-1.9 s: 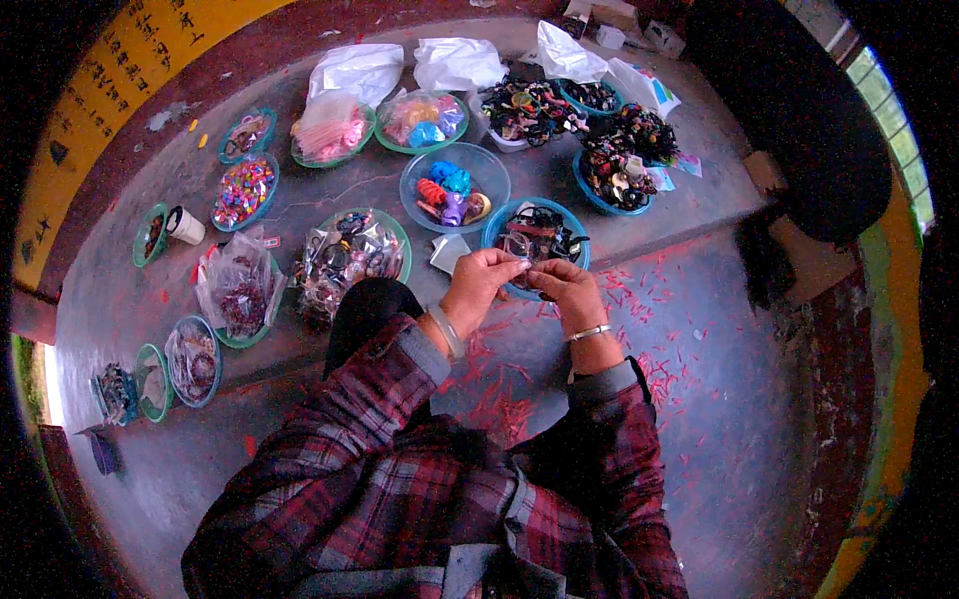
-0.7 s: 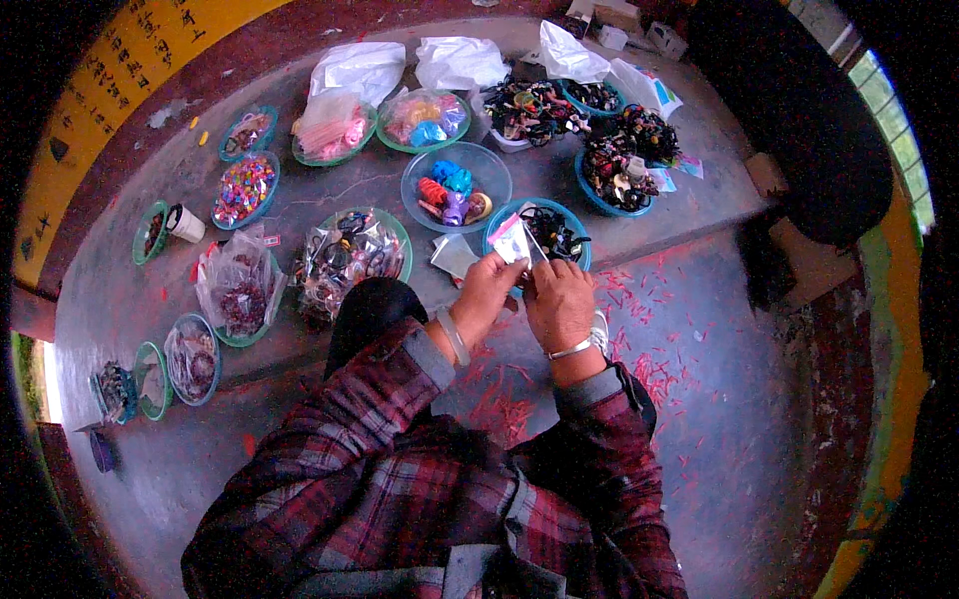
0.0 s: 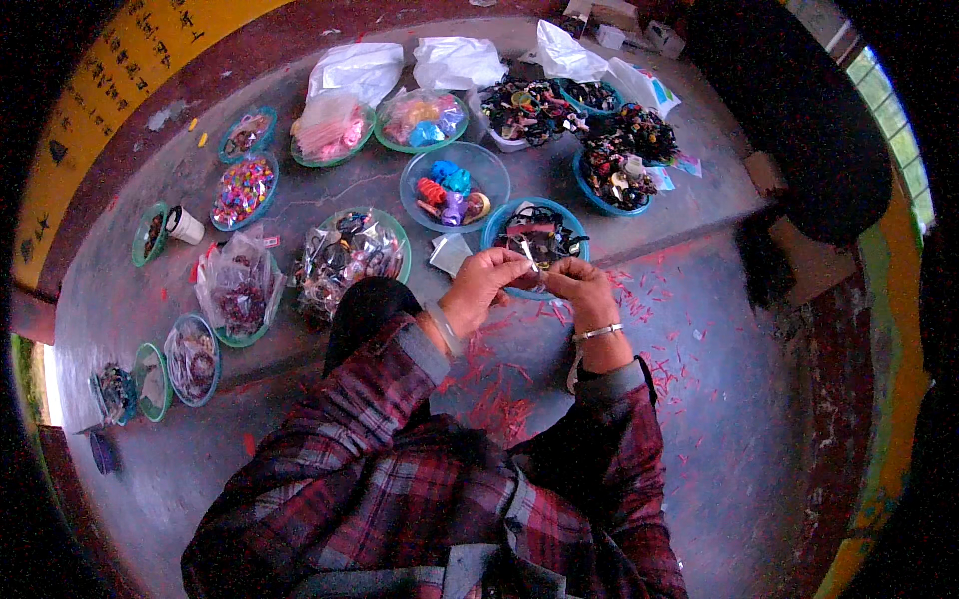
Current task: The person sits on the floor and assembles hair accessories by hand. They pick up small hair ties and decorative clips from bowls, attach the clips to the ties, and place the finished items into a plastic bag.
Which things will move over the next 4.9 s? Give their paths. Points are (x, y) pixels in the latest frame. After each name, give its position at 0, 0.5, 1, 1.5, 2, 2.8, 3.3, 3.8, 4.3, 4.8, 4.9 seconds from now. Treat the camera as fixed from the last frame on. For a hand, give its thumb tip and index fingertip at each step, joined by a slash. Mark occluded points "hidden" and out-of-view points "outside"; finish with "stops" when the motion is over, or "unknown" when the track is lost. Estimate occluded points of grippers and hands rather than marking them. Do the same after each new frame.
small clear plastic bag with red strip: (530, 255) (527, 252) (534, 253) (535, 263) (532, 271) (536, 276) (535, 290) (534, 300) (539, 290) (532, 283) (530, 283)
left hand: (526, 263)/(529, 265) (521, 262)/(524, 263) (528, 263)/(534, 263) (530, 270)/(532, 270) (531, 276)/(533, 273) (533, 283)/(537, 280) (532, 300)/(540, 287) (528, 311)/(546, 299) (526, 303)/(534, 294) (530, 283)/(536, 275) (527, 281)/(530, 272)
right hand: (546, 275)/(550, 275) (544, 275)/(546, 277) (542, 286)/(546, 282) (548, 273)/(550, 255) (542, 277)/(545, 265) (550, 278)/(552, 267) (548, 293)/(546, 288) (545, 302)/(543, 305) (549, 301)/(547, 292) (538, 296)/(539, 294) (533, 303)/(533, 297)

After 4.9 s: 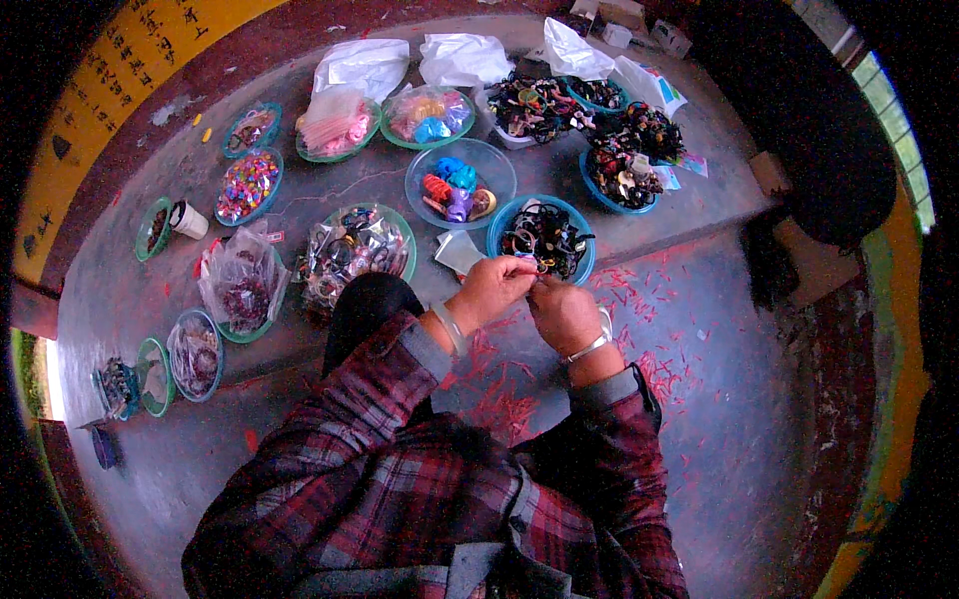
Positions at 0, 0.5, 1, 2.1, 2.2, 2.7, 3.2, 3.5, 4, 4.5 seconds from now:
small clear plastic bag with red strip: (535, 280) (518, 254) (505, 216) (516, 223) (523, 225) (518, 225) (523, 227) (537, 252) (552, 260) (544, 250)
left hand: (532, 278)/(535, 269) (507, 246)/(506, 246) (487, 203)/(492, 203) (503, 211)/(506, 211) (511, 207)/(513, 209) (505, 210)/(508, 214) (505, 210)/(516, 214) (530, 252)/(546, 245) (539, 277)/(554, 275) (537, 249)/(549, 243)
right hand: (538, 300)/(538, 295) (542, 278)/(534, 256) (560, 251)/(565, 256) (542, 239)/(544, 241) (566, 232)/(562, 229) (596, 212)/(587, 206) (593, 215)/(582, 211) (591, 210)/(579, 210) (582, 224)/(573, 220) (594, 214)/(582, 209)

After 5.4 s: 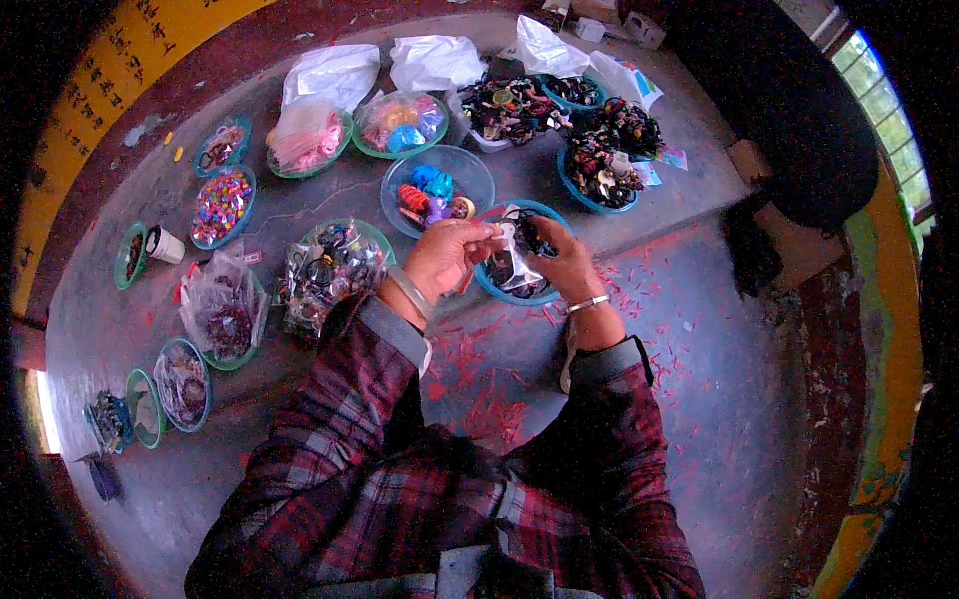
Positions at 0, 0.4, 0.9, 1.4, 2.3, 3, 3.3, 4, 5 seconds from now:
small clear plastic bag with red strip: (511, 258) (512, 256) (485, 222) (502, 250) (512, 265) (516, 269) (516, 269) (514, 270) (510, 259)
hair tie with pink and yellow charms: (532, 240) (522, 240) (554, 235) (537, 243) (523, 250) (535, 255) (536, 257) (537, 258) (516, 249)
left hand: (485, 226)/(495, 227) (489, 221)/(498, 222) (471, 212)/(477, 215) (496, 239)/(495, 246) (511, 245)/(512, 245) (520, 252)/(520, 253) (517, 250)/(521, 251) (518, 249)/(523, 258) (507, 234)/(518, 239)
right hand: (525, 256)/(532, 221) (515, 248)/(517, 234) (565, 221)/(550, 219) (549, 243)/(543, 234) (535, 254)/(529, 247) (537, 256)/(535, 248) (538, 257)/(530, 249) (534, 261)/(530, 236) (530, 256)/(523, 241)

